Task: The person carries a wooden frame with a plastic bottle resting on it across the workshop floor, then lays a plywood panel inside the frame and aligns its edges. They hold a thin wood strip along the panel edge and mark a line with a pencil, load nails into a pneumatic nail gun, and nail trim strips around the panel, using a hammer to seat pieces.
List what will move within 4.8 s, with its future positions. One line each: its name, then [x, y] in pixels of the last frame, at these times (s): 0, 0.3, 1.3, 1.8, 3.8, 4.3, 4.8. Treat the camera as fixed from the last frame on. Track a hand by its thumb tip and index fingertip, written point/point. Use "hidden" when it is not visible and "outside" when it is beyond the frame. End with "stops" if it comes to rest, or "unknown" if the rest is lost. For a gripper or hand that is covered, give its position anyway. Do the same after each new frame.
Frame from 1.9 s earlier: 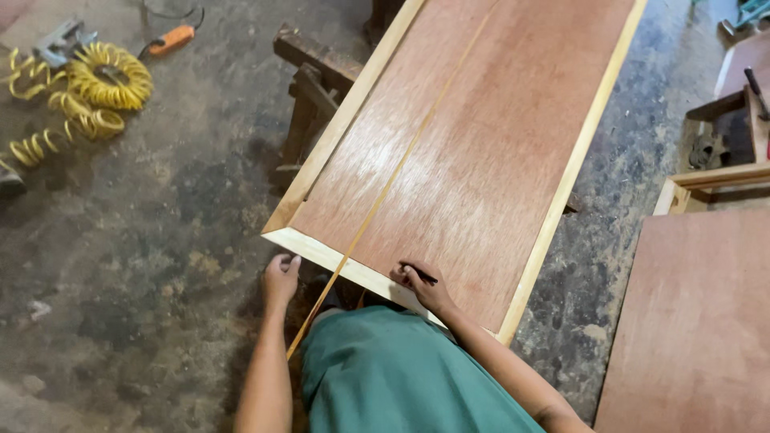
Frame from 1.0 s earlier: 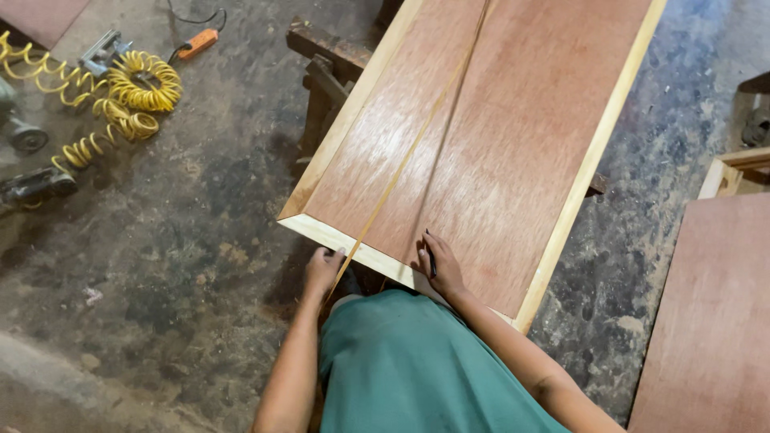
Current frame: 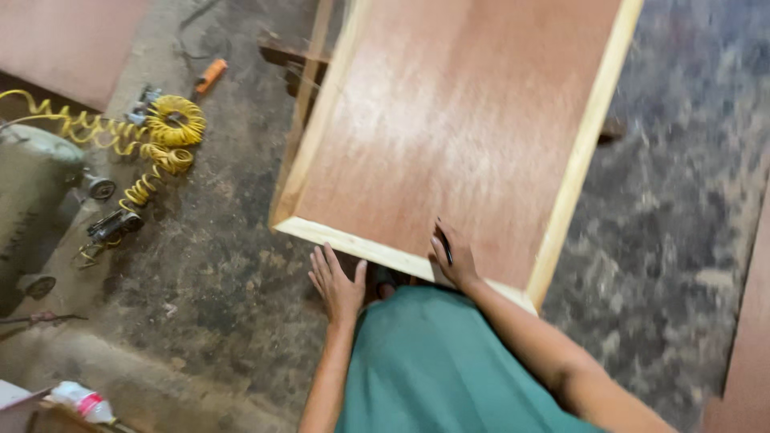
black pencil: [444, 244] [465, 259] [435, 253] [424, 244] hidden hidden hidden
left hand: [365, 262]/[324, 244] [375, 273]/[341, 254] [338, 231]/[306, 209] [340, 230]/[308, 200] [347, 278]/[311, 253] [303, 393]/[269, 411] [204, 361]/[173, 376]
right hand: [435, 240]/[439, 222] [455, 254]/[457, 238] [424, 247]/[426, 234] [414, 238]/[420, 229] unknown

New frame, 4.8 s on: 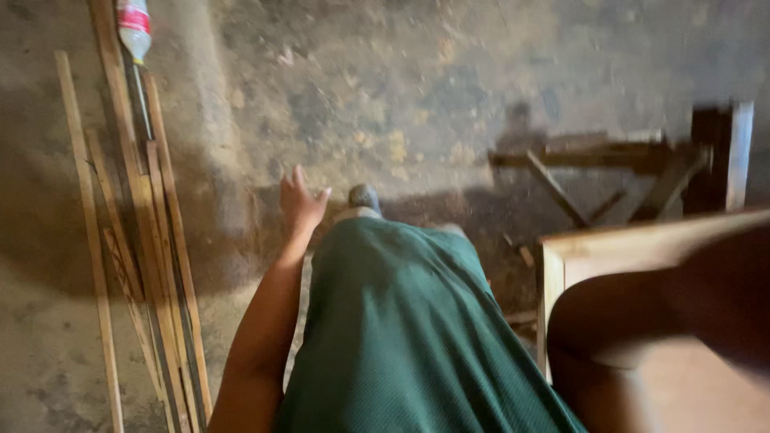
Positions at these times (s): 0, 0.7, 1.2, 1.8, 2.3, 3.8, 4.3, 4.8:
left hand: [329, 190]/[295, 164] [334, 37]/[309, 31] [325, 43]/[308, 43] outside outside outside outside outside

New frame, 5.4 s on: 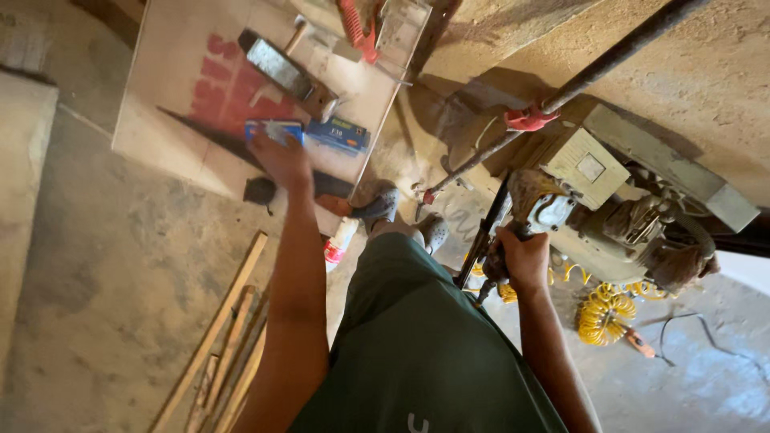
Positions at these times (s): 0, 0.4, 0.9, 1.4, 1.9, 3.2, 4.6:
pneumatic nail gun: [520, 219] [499, 225] [483, 221] [481, 221] [515, 191] [497, 198] [494, 197]
yellow coiled air hose: [596, 303] [598, 287] [591, 278] [594, 276] [629, 291] [630, 305] [576, 288]
metal hand plane: [286, 73] [278, 66] [240, 51] stops
silver nail strip: hidden hidden [334, 108] [385, 126] [463, 154] hidden hidden
left hand: [293, 128]/[269, 121] [336, 103]/[326, 85] [312, 80]/[311, 74] [343, 99]/[343, 95] [454, 148]/[458, 141] [403, 172]/[402, 180] [290, 134]/[275, 121]
right hand: [499, 229]/[500, 242] [478, 241]/[480, 251] [463, 237]/[465, 244] [459, 236]/[461, 242] [498, 216]/[495, 219] [496, 215]/[492, 219] [485, 215]/[485, 213]

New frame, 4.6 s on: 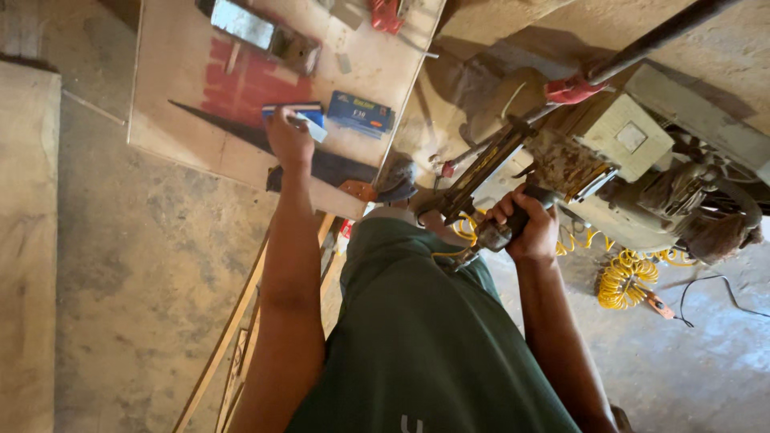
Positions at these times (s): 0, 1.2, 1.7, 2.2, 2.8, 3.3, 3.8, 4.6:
pneumatic nail gun: [529, 178] [554, 185] [563, 194] [555, 208] [567, 222] [559, 211] [556, 204] [555, 204]
yellow coiled air hose: [616, 271] [640, 258] [640, 265] [637, 269] [637, 261] [655, 266] [678, 283] [678, 286]
long silver nail strip: [309, 126] [376, 67] stops
short silver nail strip: [343, 63] [343, 63] [343, 63] [343, 63] [397, 99] [449, 133] [494, 175] [487, 175]
left hand: [309, 115]/[294, 103] [474, 224]/[468, 187] [480, 223]/[465, 208] [367, 105]/[365, 96] [343, 61]/[337, 47] [433, 136]/[431, 130] [479, 175]/[481, 171] [478, 180]/[476, 178]
right hand: [519, 196]/[519, 195] [545, 202]/[540, 204] [555, 209]/[551, 214] [553, 218]/[549, 225] [558, 233]/[552, 236] [549, 223]/[542, 224] [541, 218]/[534, 218] [539, 217]/[533, 218]

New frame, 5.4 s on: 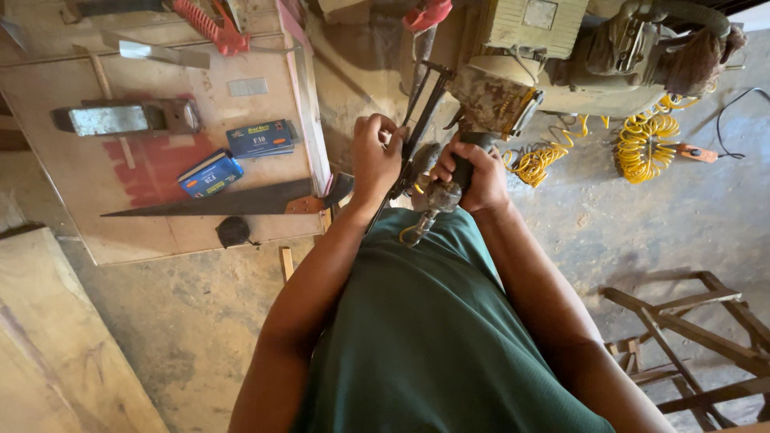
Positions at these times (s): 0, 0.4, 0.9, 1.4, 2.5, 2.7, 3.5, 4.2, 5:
pneumatic nail gun: [467, 123] [473, 122] [482, 125] [474, 134] [590, 418] outside outside outside outside
yellow coiled air hose: [626, 147] [609, 147] [603, 149] [595, 152] [692, 322] [715, 347] [739, 429] outside outside
left hand: [400, 128]/[391, 129] [368, 151]/[375, 153] [321, 165]/[360, 158] [370, 130]/[403, 133] [567, 293]/[562, 289] [583, 327]/[578, 322] [672, 429]/[692, 422] [660, 412]/[671, 406] [657, 414]/[672, 414]
right hand: [460, 145]/[457, 149] [476, 134]/[472, 141] [484, 138]/[480, 143] [466, 164]/[467, 158] [581, 412]/[578, 411] outside outside outside outside

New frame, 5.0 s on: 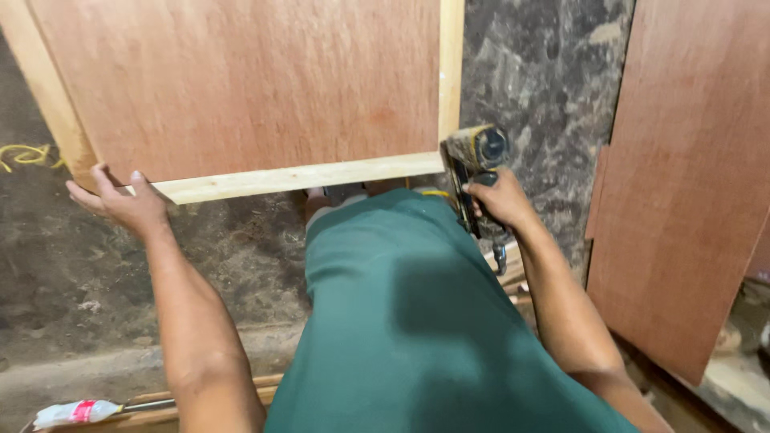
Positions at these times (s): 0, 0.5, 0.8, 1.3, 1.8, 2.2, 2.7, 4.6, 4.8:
pneumatic nail gun: [474, 171] [490, 159] [487, 158] [488, 152] [377, 112] [150, 147] [130, 152] [483, 144] [473, 140]
yellow coiled air hose: [26, 156] [26, 155] [38, 158] [31, 156] [38, 200] [125, 228] [154, 230] [431, 195] [432, 194]
left hand: [135, 174]/[105, 164] [152, 162]/[99, 160] [159, 162]/[97, 160] [153, 162]/[111, 162] [111, 149]/[117, 156] [106, 142]/[115, 139] [133, 152]/[142, 149] [183, 159]/[147, 144] [338, 168]/[331, 146]
right hand: [468, 186]/[473, 192] [480, 177]/[484, 182] [480, 180]/[485, 184] [483, 175]/[489, 181] [385, 138]/[375, 123] [177, 164]/[174, 161] [148, 163]/[151, 165] [498, 162]/[489, 155] [487, 160]/[489, 160]

